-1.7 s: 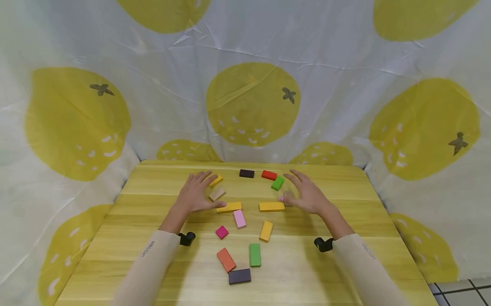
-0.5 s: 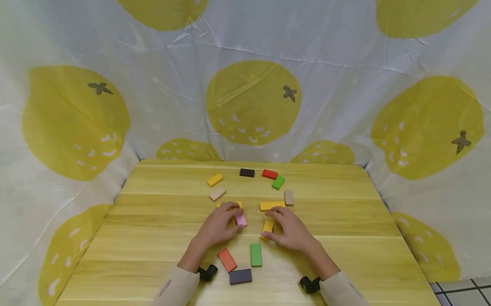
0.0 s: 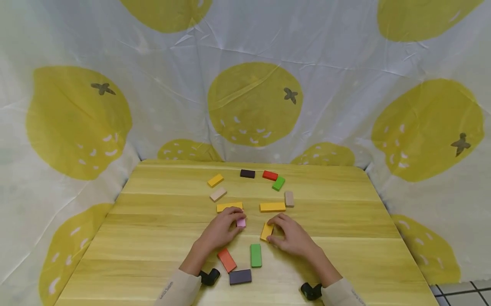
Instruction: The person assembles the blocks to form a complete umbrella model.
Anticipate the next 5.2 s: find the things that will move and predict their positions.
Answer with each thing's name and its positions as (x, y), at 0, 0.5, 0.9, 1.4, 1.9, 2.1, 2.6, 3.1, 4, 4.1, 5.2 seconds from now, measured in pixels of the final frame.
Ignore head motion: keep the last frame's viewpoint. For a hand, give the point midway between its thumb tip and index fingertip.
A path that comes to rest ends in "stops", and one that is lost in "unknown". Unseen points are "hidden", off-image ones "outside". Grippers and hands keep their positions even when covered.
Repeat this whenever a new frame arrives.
pink block: (241, 222) (242, 220) (247, 216) (253, 213) stops
short yellow block: (266, 231) (265, 230) (265, 229) (264, 228) (261, 230) (258, 230) (254, 229) stops
left hand: (240, 222) (237, 218) (243, 216) (247, 213) (249, 212) (249, 212) (248, 212) (249, 212) (250, 219) stops
right hand: (262, 232) (262, 232) (261, 231) (260, 229) (257, 232) (254, 232) (250, 231) (249, 230) (251, 227) (250, 227) (252, 244)

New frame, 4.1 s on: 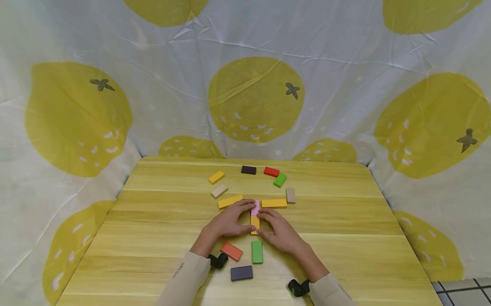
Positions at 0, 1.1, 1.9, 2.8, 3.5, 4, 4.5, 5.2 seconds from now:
left hand: (251, 217) (251, 217) (251, 217) (251, 216) (250, 217) (251, 217) (252, 228) (252, 228)
right hand: (252, 224) (254, 241) (250, 249) (250, 246) (252, 239) (252, 239) (254, 236) (269, 207)

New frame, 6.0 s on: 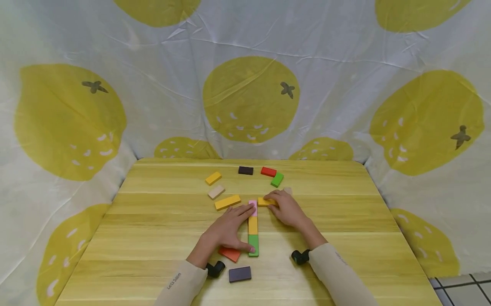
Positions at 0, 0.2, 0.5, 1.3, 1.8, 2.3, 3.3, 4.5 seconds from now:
right hand: (261, 203) (260, 200) (258, 197) (256, 197) (256, 197) (256, 197) (251, 218) (250, 219)

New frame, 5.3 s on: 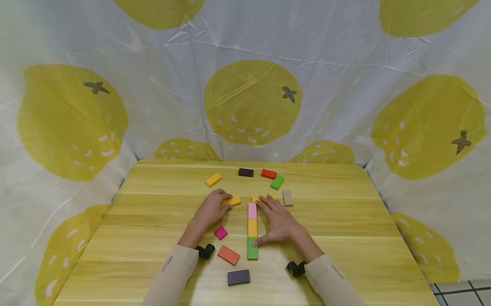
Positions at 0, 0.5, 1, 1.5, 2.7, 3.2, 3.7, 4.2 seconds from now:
long yellow block: (229, 202) (236, 199) (240, 198) (241, 199) hidden (239, 199) stops
left hand: (228, 202) (234, 198) (237, 198) (239, 199) (246, 218) unknown

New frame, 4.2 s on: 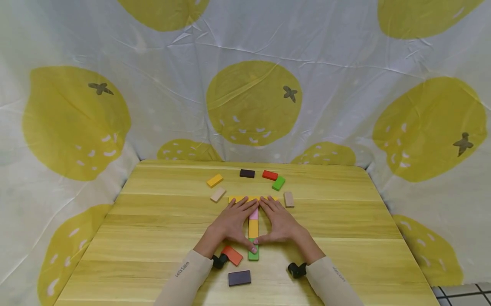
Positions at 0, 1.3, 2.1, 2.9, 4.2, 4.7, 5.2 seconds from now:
right hand: (252, 220) (276, 197) (284, 198) (278, 196) (277, 195) (277, 189) (272, 182)

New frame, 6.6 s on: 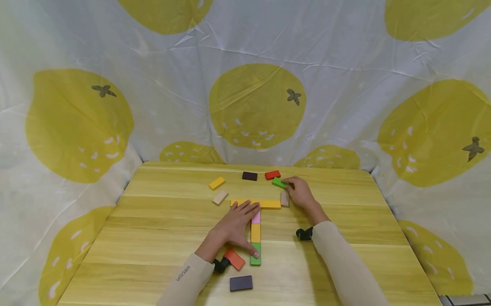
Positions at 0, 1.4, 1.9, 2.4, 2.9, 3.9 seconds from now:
right hand: (279, 184) (274, 187) (272, 191) (272, 192) unknown

